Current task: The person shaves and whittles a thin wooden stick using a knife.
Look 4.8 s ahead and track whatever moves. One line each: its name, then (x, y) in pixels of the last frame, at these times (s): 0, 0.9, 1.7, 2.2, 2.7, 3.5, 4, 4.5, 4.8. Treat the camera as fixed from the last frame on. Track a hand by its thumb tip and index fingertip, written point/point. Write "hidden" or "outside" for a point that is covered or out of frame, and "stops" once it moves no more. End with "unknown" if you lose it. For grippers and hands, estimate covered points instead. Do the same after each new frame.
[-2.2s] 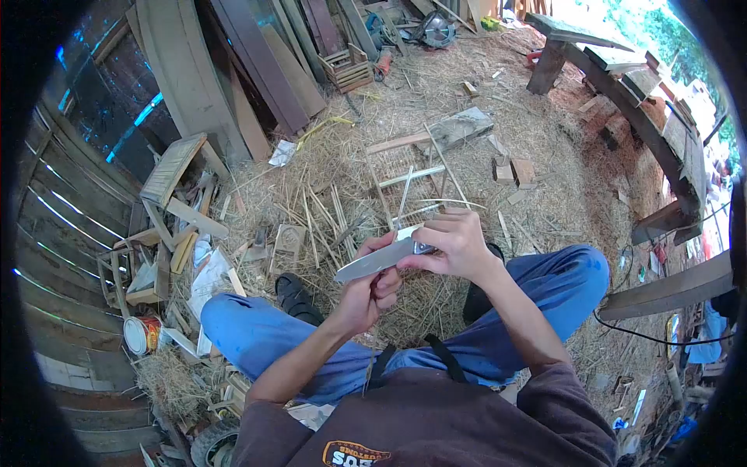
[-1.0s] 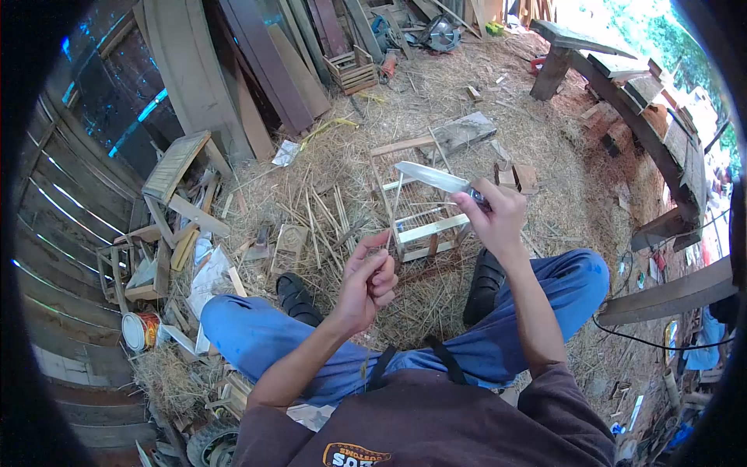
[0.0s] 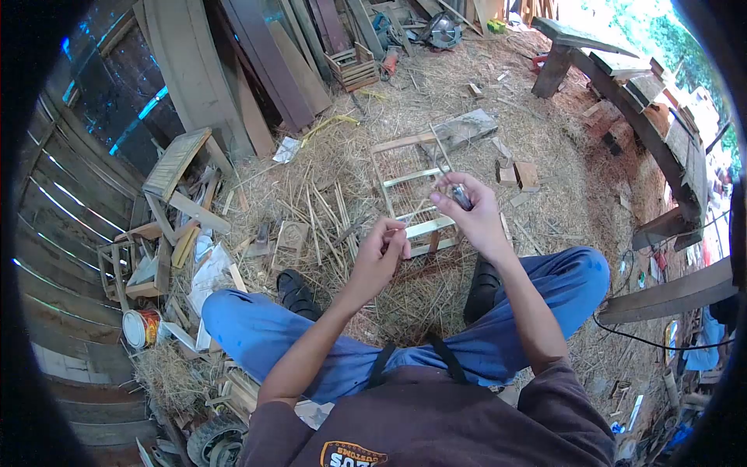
knife with steel blade and dark handle: (454, 188) (399, 211) (384, 230) (398, 234) (456, 176) (391, 241) (428, 199) (381, 249) (388, 249)
thin wooden stick: (421, 207) (330, 159) (375, 172) (411, 167) (398, 182) (406, 175) (405, 170) (407, 178) (410, 181)
left hand: (405, 230)/(407, 226) (379, 224)/(386, 218) (372, 229)/(378, 241) (387, 245)/(396, 255) (377, 253)/(386, 256) (386, 252)/(390, 258) (378, 254)/(389, 243) (387, 252)/(392, 239) (390, 253)/(397, 245)
right hand: (432, 198)/(440, 186) (395, 235)/(394, 246) (399, 243)/(406, 228) (411, 247)/(422, 227) (466, 195)/(478, 187) (405, 253)/(419, 234) (436, 212)/(451, 207) (396, 262)/(409, 242) (402, 260)/(416, 242)

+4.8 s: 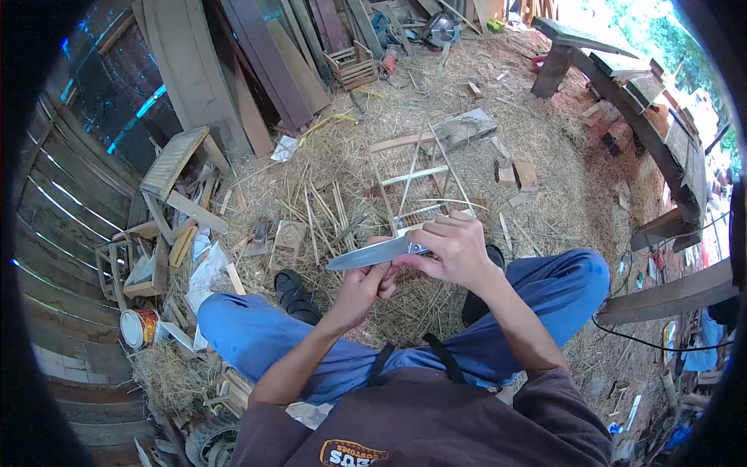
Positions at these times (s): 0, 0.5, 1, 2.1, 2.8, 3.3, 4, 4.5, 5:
knife with steel blade and dark handle: (386, 250) (407, 219) (408, 214) (496, 137) (398, 221) (388, 240) (424, 200) (400, 224) (426, 204)
thin wooden stick: (410, 181) (405, 192) (398, 192) (433, 186) (412, 200) (403, 201) (393, 226) (385, 234) (392, 226)
left hand: (388, 254)/(396, 246) (385, 260)/(396, 263) (381, 260)/(394, 251) (389, 267)/(395, 260) (394, 250)/(407, 247) (390, 243)/(397, 244) (385, 252)/(392, 252) (383, 244)/(389, 245) (388, 248)/(397, 237)
right hand: (401, 261)/(415, 243) (419, 236)/(436, 222) (421, 225)/(436, 213) (500, 154)/(504, 155) (412, 229)/(407, 224) (403, 254)/(409, 230) (430, 212)/(446, 201) (409, 235)/(423, 227) (420, 199)/(431, 212)

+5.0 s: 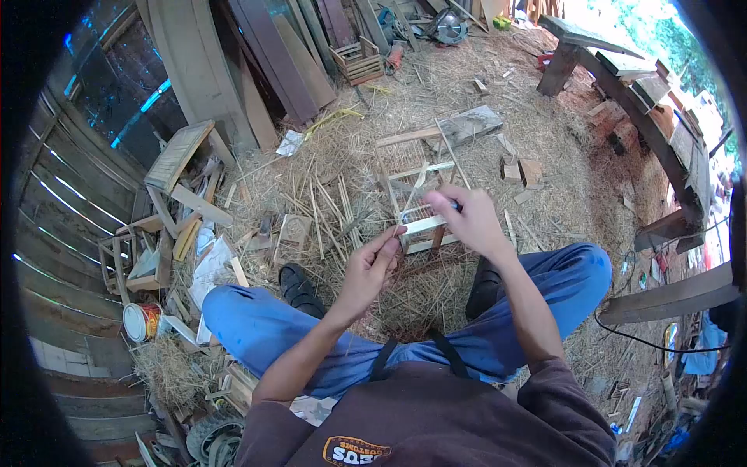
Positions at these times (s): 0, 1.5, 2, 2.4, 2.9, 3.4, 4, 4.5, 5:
knife with steel blade and dark handle: (434, 198) (400, 240) (441, 185) (391, 240) (406, 246) (422, 213) (449, 185) (422, 195) (396, 221)
thin wooden stick: (399, 219) (400, 223) (382, 232) (399, 223) (408, 225) (409, 232) (405, 227) (403, 231) (385, 231)
left hand: (396, 242)/(404, 231) (398, 248)/(408, 258) (382, 244)/(392, 249) (393, 243)/(396, 255) (401, 250)/(407, 262) (397, 250)/(404, 260) (398, 242)/(403, 250) (396, 235)/(407, 229) (383, 227)/(393, 231)
right hand: (428, 193)/(439, 206) (416, 250)/(429, 235) (452, 201)/(465, 196) (408, 253)/(421, 233) (422, 255)/(436, 232) (433, 229)/(452, 214) (438, 187)/(453, 199) (439, 196)/(441, 223) (411, 229)/(422, 231)

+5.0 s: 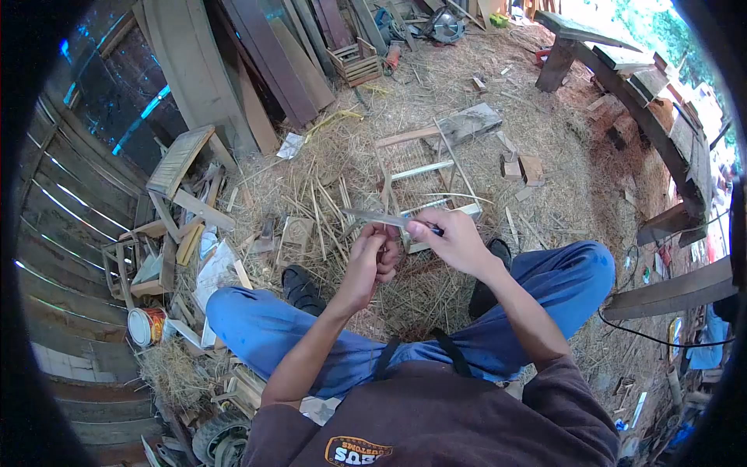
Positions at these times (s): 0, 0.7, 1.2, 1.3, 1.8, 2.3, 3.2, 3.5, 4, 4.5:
thin wooden stick: (384, 231) (394, 241) (377, 286) (376, 286) (386, 255) (387, 252) (376, 258) (375, 262) (378, 283) (382, 256)
left hand: (382, 227)/(392, 231) (393, 246)/(403, 249) (390, 242)/(401, 239) (387, 241)/(399, 238) (393, 241)/(400, 237) (394, 244)/(403, 247) (387, 238)/(394, 236) (382, 239)/(394, 243) stops
right hand: (409, 228)/(421, 231) (409, 246)/(418, 226) (421, 221)/(430, 240) (418, 216)/(430, 243) (402, 237)/(411, 235) (413, 239)/(426, 222) (398, 234)/(410, 234) (408, 230)/(420, 224) (408, 224)/(415, 247) (398, 237)/(404, 235)

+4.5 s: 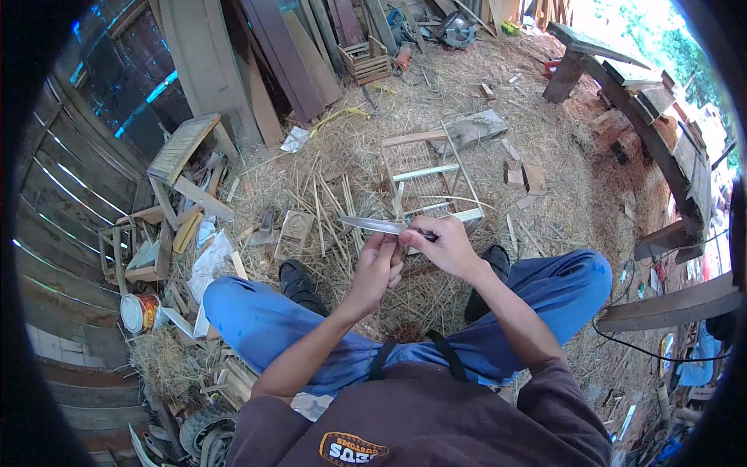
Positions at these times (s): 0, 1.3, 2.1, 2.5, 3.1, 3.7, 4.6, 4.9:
knife with steel blade and dark handle: (391, 228) (471, 171) (403, 211) (398, 228) (487, 155) (389, 227) (427, 198) (448, 184)
thin wooden stick: (386, 255) (404, 256) (386, 238) (386, 251) (382, 244) (377, 250) (384, 243) (360, 261)
left hand: (392, 234)/(398, 241) (409, 267)/(417, 273) (403, 216)/(407, 226) (393, 238)/(404, 239) (383, 247)/(392, 258) (389, 236)/(395, 243) (390, 241)/(397, 250) (373, 232)/(383, 237)
right hand: (404, 237)/(409, 235) (472, 182)/(478, 185) (419, 225)/(422, 219) (408, 239)/(413, 231) (486, 173)/(490, 176) (403, 236)/(410, 231) (445, 200)/(454, 194) (447, 199)/(456, 195)

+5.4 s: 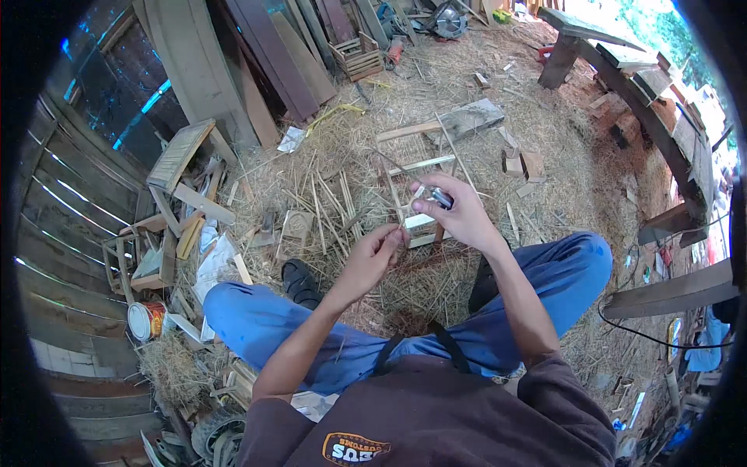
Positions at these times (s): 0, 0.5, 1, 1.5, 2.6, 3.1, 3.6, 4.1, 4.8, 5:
knife with steel blade and dark handle: (417, 180) (401, 210) (401, 213) (398, 206) (430, 197) (414, 192) (410, 188) (419, 189) (422, 202) (397, 222)
thin wooden stick: (396, 242) (395, 242) (375, 280) (374, 285) (402, 240) (386, 225) (341, 214) (393, 223) (403, 206) (408, 208)
left hand: (399, 234)/(408, 239) (402, 241)/(411, 245) (394, 241)/(405, 246) (393, 235)/(403, 241) (398, 243)/(410, 227) (388, 224)/(390, 220) (343, 198)/(352, 198) (397, 227)/(399, 226) (395, 232)/(403, 214) (396, 237)/(405, 228)
right hand: (416, 205)/(413, 184) (414, 224)/(422, 206) (409, 225)/(417, 211) (408, 217)/(419, 206) (422, 218)/(422, 227) (403, 209)/(406, 221) (403, 203)/(403, 209) (407, 208)/(408, 206) (424, 201)/(417, 187) (399, 232)/(399, 204)

